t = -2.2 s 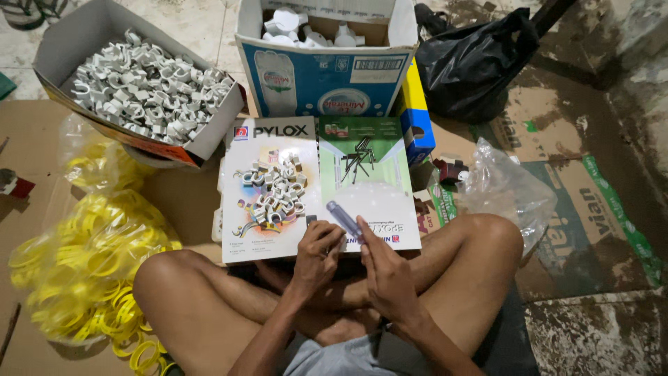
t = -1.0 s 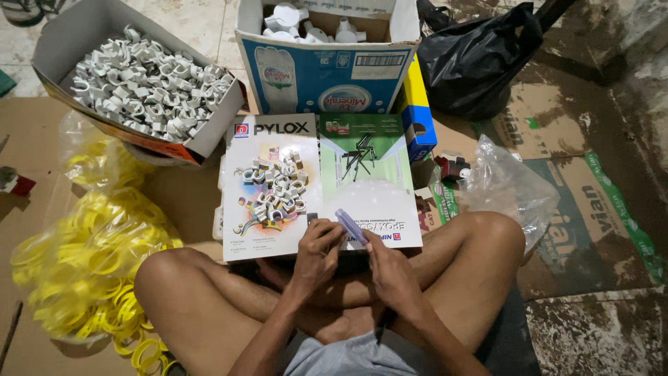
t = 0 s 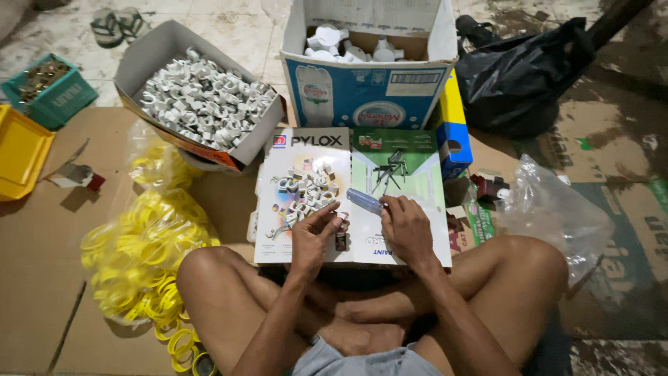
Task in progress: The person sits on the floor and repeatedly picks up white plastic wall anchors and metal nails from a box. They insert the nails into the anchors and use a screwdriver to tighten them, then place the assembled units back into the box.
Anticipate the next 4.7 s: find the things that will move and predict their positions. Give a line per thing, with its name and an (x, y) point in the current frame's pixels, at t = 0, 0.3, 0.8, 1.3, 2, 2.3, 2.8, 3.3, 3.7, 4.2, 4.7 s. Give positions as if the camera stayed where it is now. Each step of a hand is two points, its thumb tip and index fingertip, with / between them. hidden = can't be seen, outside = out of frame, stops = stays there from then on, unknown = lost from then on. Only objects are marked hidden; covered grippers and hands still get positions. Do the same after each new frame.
white plastic clip: (341, 216) (305, 188) (185, 105) hidden hidden hidden hidden hidden hidden hidden hidden
white plastic clip: hidden hidden hidden hidden hidden hidden (330, 171) (350, 204) (369, 208) (370, 211) (369, 220)
left hand: (341, 221)/(337, 203) (308, 193)/(296, 177) (193, 104)/(176, 96) (149, 88)/(136, 71) (333, 167)/(329, 153) (329, 167)/(324, 163) (327, 172)/(336, 165) (344, 211)/(354, 191) (362, 216)/(367, 204) (364, 227)/(372, 201) (365, 223)/(370, 215)
right hand: (384, 210)/(382, 199) (384, 212)/(381, 200) (384, 208)/(381, 200) (384, 208)/(381, 198) (387, 203)/(381, 197) (394, 189)/(400, 178) (398, 187)/(398, 187) (406, 197)/(398, 183) (379, 211)/(373, 193) (386, 206)/(377, 194) (391, 205)/(379, 195)

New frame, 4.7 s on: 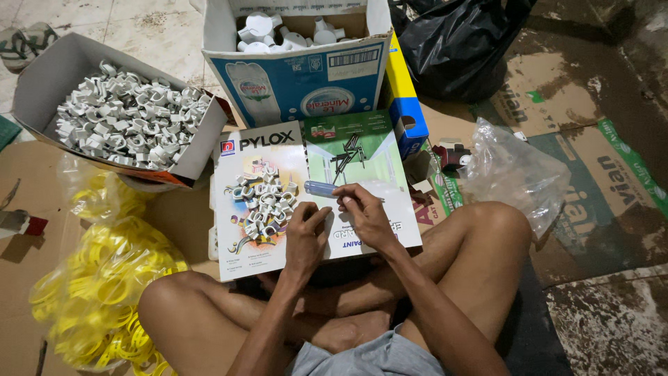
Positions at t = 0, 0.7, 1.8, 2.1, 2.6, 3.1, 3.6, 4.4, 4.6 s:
screwdriver with translucent blue handle: (336, 192) (336, 192) (336, 192) (336, 192) (347, 211) (343, 234) (349, 234) (345, 237) (345, 217)
white plastic clip: (330, 215) (331, 217) (330, 220) (337, 236) stops
dark metal nail: (338, 201) hidden (330, 215) hidden hidden hidden hidden hidden hidden
left hand: (326, 219)/(330, 210) (332, 215)/(330, 211) (331, 222)/(329, 212) (339, 236)/(340, 230) (341, 240)/(341, 236) (339, 240)/(337, 243) (339, 240)/(340, 237) stops
right hand: (347, 197)/(333, 189) (338, 198)/(336, 188) (333, 213)/(328, 210) (350, 200)/(346, 186) (358, 218)/(352, 203) (360, 252)/(342, 224) (364, 252)/(350, 223) (363, 257)/(349, 226) (358, 231)/(344, 205)

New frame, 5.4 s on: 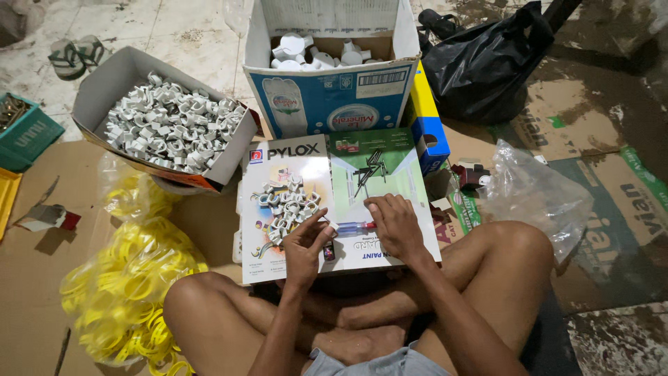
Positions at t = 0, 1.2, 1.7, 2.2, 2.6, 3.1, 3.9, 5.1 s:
screwdriver with translucent blue handle: (365, 227) (366, 231) (366, 231) (366, 231) (366, 231) (365, 226) (369, 208) (369, 208)
white plastic clip: hidden hidden hidden hidden (343, 236) (352, 240) (359, 246) (358, 250)
dark metal nail: hidden hidden hidden hidden (374, 213) (370, 219) (361, 240) (359, 245)
left hand: (331, 229)/(325, 209) (95, 118)/(113, 128) (315, 202)/(308, 192) (315, 194)/(318, 188) (347, 241)/(348, 228) (346, 244)/(354, 234) (355, 248)/(357, 240) (353, 252)/(356, 246)
right hand: (371, 204)/(366, 202) (372, 205)/(368, 205) (368, 193)/(373, 191) (386, 185)/(380, 187) (379, 208)/(379, 204) (371, 225)/(368, 214) (363, 236)/(362, 233) (359, 245)/(355, 240)

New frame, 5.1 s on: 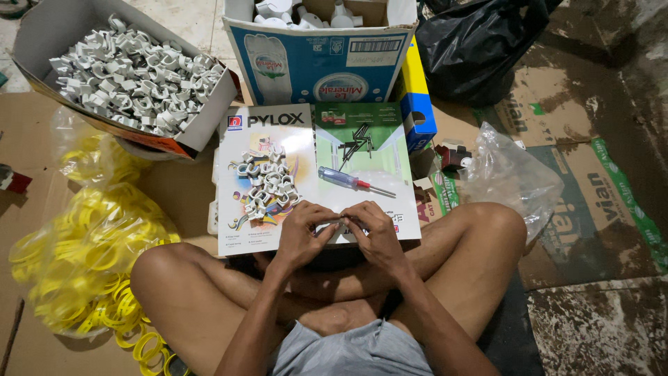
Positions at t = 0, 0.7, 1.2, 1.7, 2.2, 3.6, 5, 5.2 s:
screwdriver with translucent blue handle: (355, 183) (355, 183) (355, 183) (362, 194) (357, 219) (360, 232) (348, 179) (348, 179)
white plastic clip: (341, 225) (343, 225) (338, 224) (339, 225) (340, 226) (342, 227) (212, 134) (106, 81)
left hand: (336, 226)/(340, 220) (340, 228)/(341, 220) (340, 228)/(340, 222) (342, 225)/(343, 222) (342, 226)/(344, 224) (342, 226)/(343, 221) (211, 135)/(204, 128) (123, 89)/(111, 80)
right hand: (343, 219)/(340, 214) (343, 217)/(342, 216) (360, 199)/(364, 187) (369, 203)/(370, 201) (364, 234)/(362, 222) (368, 245)/(365, 242) (351, 175)/(353, 176) (350, 175)/(353, 176)

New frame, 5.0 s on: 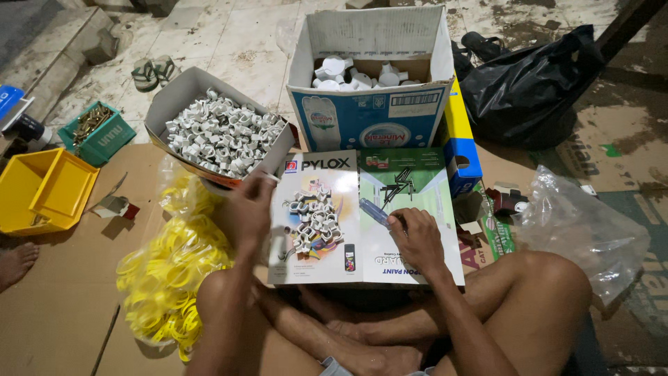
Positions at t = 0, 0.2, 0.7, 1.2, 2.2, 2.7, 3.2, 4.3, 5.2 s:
white plastic clip: (271, 179) (201, 140) hidden hidden hidden hidden hidden hidden hidden
dark metal nail: hidden hidden hidden hidden hidden hidden (386, 238) (387, 246) (382, 252)
left hand: (270, 180)/(265, 174) (211, 145)/(204, 139) (181, 139)/(181, 137) (341, 224)/(337, 211) (375, 263)/(378, 253) (375, 263)/(375, 249) (377, 266)/(375, 251) (373, 262)/(375, 237) (376, 263)/(382, 252)
right hand: (390, 216)/(393, 217) (389, 216)/(392, 217) (391, 218)/(393, 218) (395, 216)/(395, 218) (412, 196)/(414, 197) (412, 205)/(416, 210) (387, 245)/(384, 227) (388, 245)/(389, 237) (384, 249)/(383, 243)

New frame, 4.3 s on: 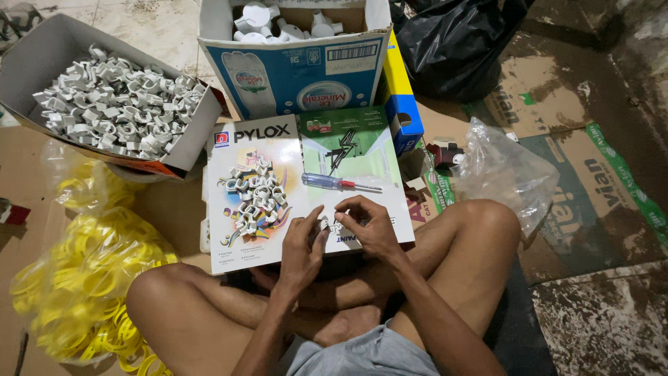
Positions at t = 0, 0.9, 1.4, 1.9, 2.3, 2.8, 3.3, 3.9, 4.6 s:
screwdriver with translucent blue handle: (340, 184) (340, 184) (340, 184) (340, 184) (338, 190) (358, 211) (341, 225) (346, 221) (352, 220)
left hand: (324, 234)/(322, 208) (327, 235)/(331, 222) (330, 235)/(332, 225) (331, 236)/(333, 228) (331, 234)/(333, 228) (331, 233)/(333, 229) (329, 234)/(328, 238) (332, 234)/(332, 235) (332, 233)/(333, 229)
right hand: (337, 214)/(337, 206) (333, 220)/(331, 214) (328, 228)/(330, 222) (337, 202)/(337, 195) (344, 191)/(341, 182) (358, 213)/(351, 202) (351, 227)/(337, 207) (362, 225)/(346, 205) (357, 229)/(343, 200)

